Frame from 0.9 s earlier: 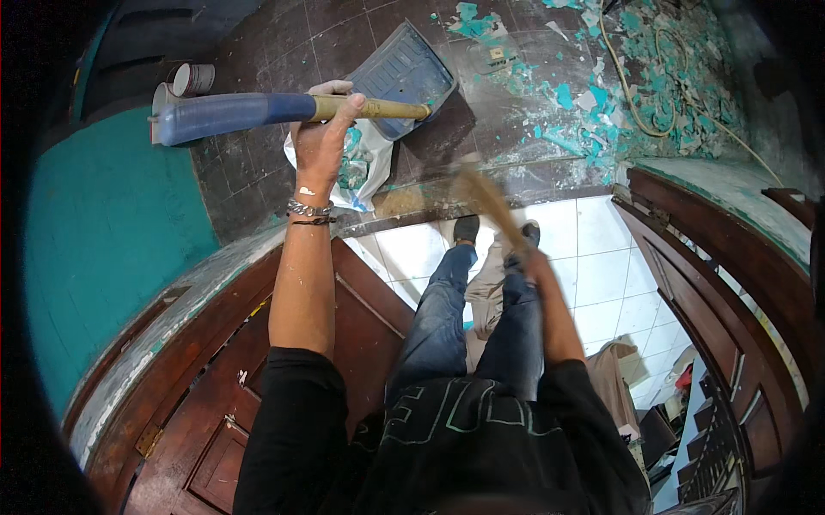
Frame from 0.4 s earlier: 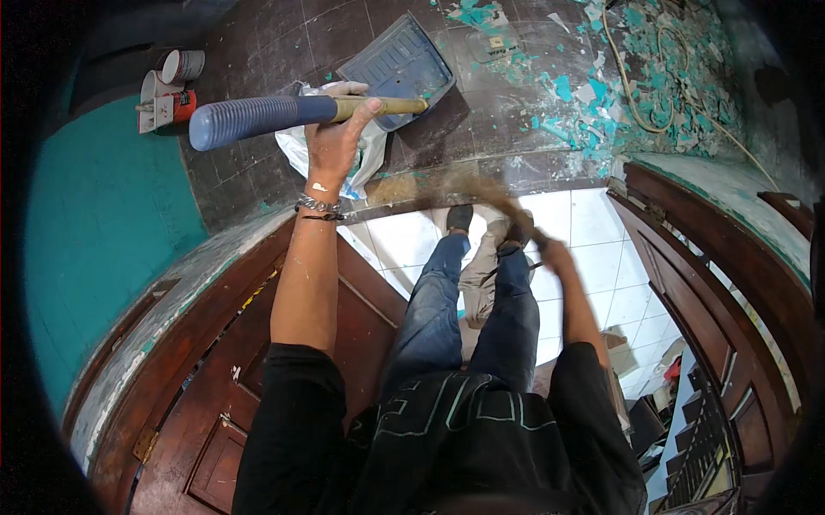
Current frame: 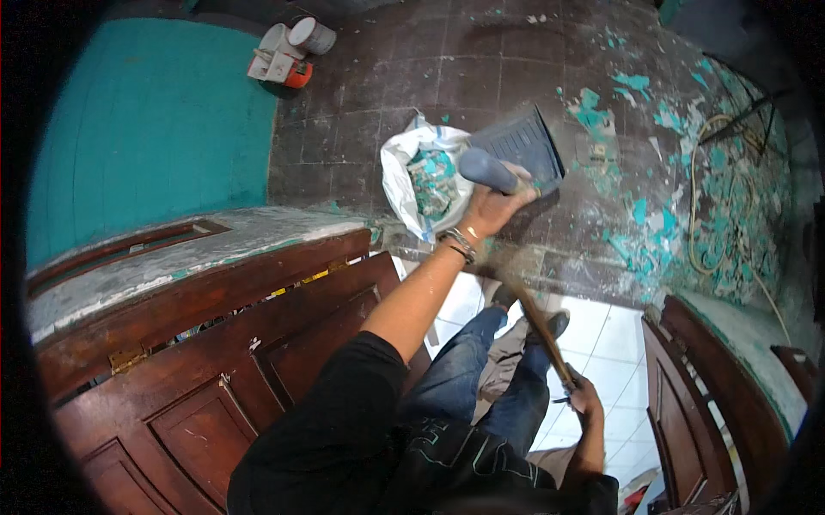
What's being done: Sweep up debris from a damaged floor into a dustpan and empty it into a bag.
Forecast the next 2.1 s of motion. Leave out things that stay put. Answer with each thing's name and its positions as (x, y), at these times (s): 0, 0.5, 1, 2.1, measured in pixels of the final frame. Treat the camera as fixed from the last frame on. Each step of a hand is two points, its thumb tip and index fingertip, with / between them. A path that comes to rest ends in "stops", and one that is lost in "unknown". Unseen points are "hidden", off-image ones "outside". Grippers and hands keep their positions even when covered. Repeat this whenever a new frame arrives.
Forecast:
blue-gray long-handled dustpan: (517, 153) (521, 140) (571, 158) (557, 488)
straw stick broom: (536, 319) (510, 286) (649, 310) (606, 514)
left hand: (531, 195)/(524, 178) (533, 175)/(529, 159) (568, 201)/(567, 183) outside/(542, 504)
right hand: (569, 377)/(569, 362) (538, 332)/(541, 317) (625, 360)/(638, 347) outside

